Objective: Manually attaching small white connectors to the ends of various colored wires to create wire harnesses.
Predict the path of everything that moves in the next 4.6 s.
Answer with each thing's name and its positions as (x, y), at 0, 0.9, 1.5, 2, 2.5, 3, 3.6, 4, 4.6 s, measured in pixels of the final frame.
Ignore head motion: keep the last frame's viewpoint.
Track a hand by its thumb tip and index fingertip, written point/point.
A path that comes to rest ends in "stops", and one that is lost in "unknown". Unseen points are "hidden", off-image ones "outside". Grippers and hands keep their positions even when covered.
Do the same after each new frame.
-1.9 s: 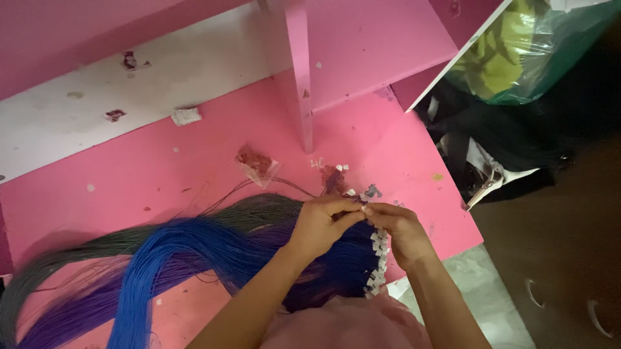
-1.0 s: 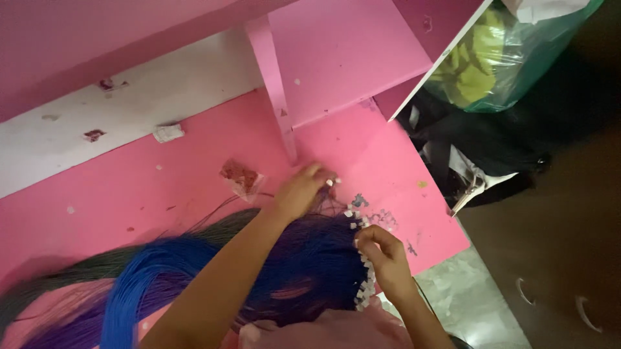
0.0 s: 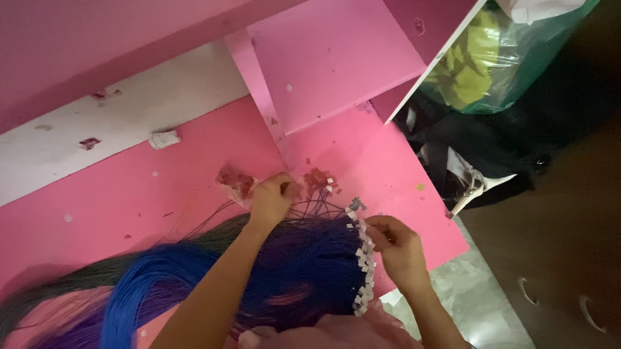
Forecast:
thin wire with white connector: hidden hidden (352, 212) (361, 228) (362, 225) (359, 234) (361, 236) (357, 237) (356, 237)
left hand: (295, 185)/(292, 184) (346, 244)/(345, 237) (351, 249)/(350, 240) (333, 228)/(332, 219) (329, 227)/(327, 217) (335, 230)/(335, 216) (339, 228)/(339, 219) (334, 225)/(340, 210) (336, 223)/(339, 212)
right hand: (367, 231)/(366, 225) (355, 212)/(351, 210) (357, 207)/(351, 203) (349, 233)/(351, 223) (355, 229)/(354, 225) (344, 223)/(342, 218) (346, 218)/(342, 225) stops

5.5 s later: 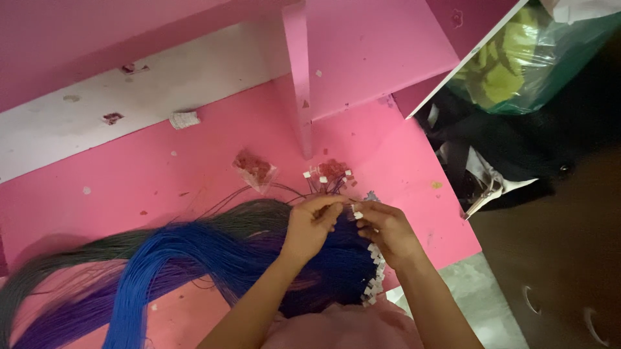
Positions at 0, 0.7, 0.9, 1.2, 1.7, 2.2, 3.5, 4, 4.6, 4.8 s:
thin wire with white connector: (352, 206) (353, 209) (355, 212) (355, 214) (356, 219) (355, 217) (357, 214) (356, 210) (335, 189) hidden
thin wire with white connector: (358, 215) (359, 218) (362, 219) (362, 222) (365, 232) (365, 231) (362, 229) (360, 226) (365, 217) (365, 214)
left hand: (341, 208)/(349, 202) (347, 215)/(348, 203) (348, 219)/(350, 208) (350, 220)/(353, 210) (349, 222)/(350, 211) (354, 223)/(354, 214) (349, 218)/(355, 209) (350, 215)/(353, 201) (331, 151)/(330, 147) (330, 150)/(329, 145)
right hand: (361, 209)/(355, 208) (364, 213)/(357, 206) (364, 211)/(359, 206) (365, 212)/(359, 208) (361, 218)/(357, 221) (361, 216)/(355, 219) (361, 216)/(355, 217) (362, 210)/(355, 215) (373, 221)/(368, 214) (375, 219)/(369, 213)

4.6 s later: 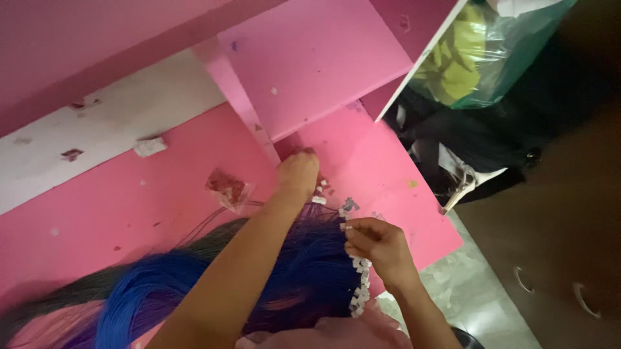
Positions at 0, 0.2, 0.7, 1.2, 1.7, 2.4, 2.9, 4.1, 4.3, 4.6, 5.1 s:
thin wire with white connector: (344, 227) (344, 224) (335, 230) (335, 234) (335, 235) (333, 227) (314, 211) hidden hidden hidden hidden
left hand: (308, 162)/(307, 157) (306, 160)/(306, 156) (328, 221)/(332, 211) (327, 233)/(337, 224) (327, 244)/(327, 233) (330, 236)/(331, 225) (316, 224)/(318, 202) (279, 213)/(275, 215) (300, 223)/(296, 216) (290, 200)/(289, 192) (297, 217)/(304, 209)
right hand: (352, 231)/(348, 224) (354, 229)/(348, 223) (344, 223)/(337, 224) (343, 229)/(334, 229) (342, 230)/(340, 217) (340, 226)/(335, 231) (362, 210)/(352, 213) (342, 217)/(347, 212) (344, 219)/(347, 207) (337, 222)/(341, 217) (335, 224)/(344, 224)

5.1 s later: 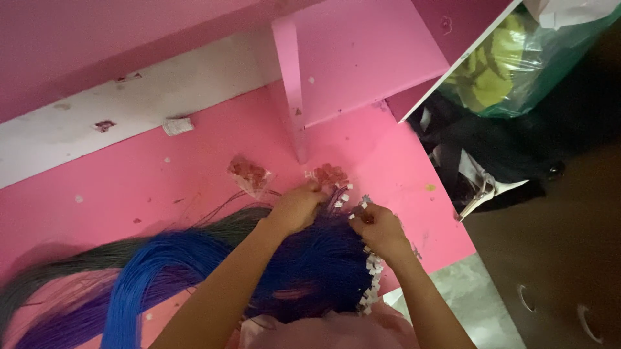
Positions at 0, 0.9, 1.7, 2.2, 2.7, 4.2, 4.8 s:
left hand: (314, 209)/(321, 203) (309, 198)/(308, 195) (341, 218)/(343, 212) (341, 212)/(340, 201) (349, 219)/(352, 205) (297, 188)/(298, 181) (314, 187)/(309, 182)
right hand: (352, 220)/(360, 220) (354, 218)/(353, 211) (358, 215)/(354, 206) (357, 212)/(349, 208) (354, 214)/(350, 191) (363, 215)/(364, 210) (359, 227)/(362, 221)

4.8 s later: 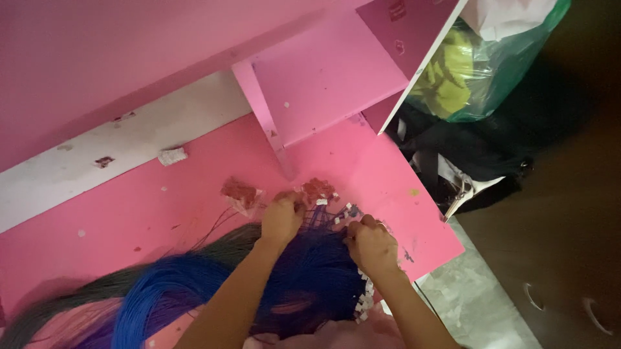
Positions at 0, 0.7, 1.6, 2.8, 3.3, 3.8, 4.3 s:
thin wire with white connector: (337, 220) (335, 225) (328, 232) hidden hidden hidden hidden
left hand: (303, 207)/(298, 203) (303, 204)/(297, 204) (324, 236)/(328, 229) (298, 205)/(295, 203) (306, 204)/(306, 197) (341, 246)/(342, 238) (339, 245)/(343, 240)
right hand: (347, 242)/(349, 237) (341, 234)/(340, 229) (334, 231)/(330, 236) (347, 261)/(352, 257) (346, 248)/(348, 245) (348, 243)/(347, 237) (348, 242)/(346, 249)

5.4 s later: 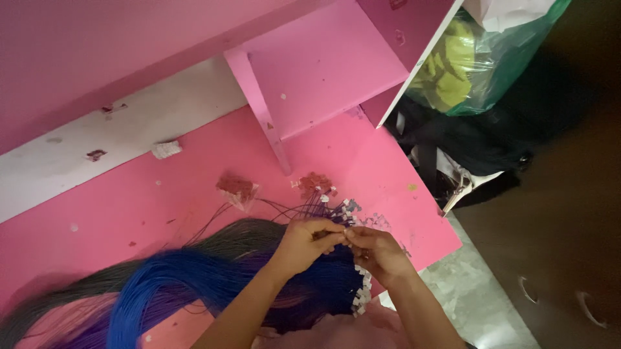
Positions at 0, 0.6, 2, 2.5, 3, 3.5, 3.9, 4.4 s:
thin wire with white connector: hidden hidden (334, 209) (339, 219) (343, 228) (344, 226) (347, 223) (330, 201)
left hand: (342, 237)/(344, 233) (344, 234)/(341, 223) (319, 207)/(320, 201) (336, 227)/(335, 214) (338, 235)/(339, 227) (339, 232)/(343, 220) (345, 231)/(346, 224) (326, 211)/(329, 200)
right hand: (349, 231)/(345, 233) (347, 231)/(342, 232) (336, 208)/(336, 221) (345, 220)/(339, 224) (350, 225)/(348, 214) (348, 227)/(343, 230) (354, 225)/(348, 226) (369, 231)/(368, 228)

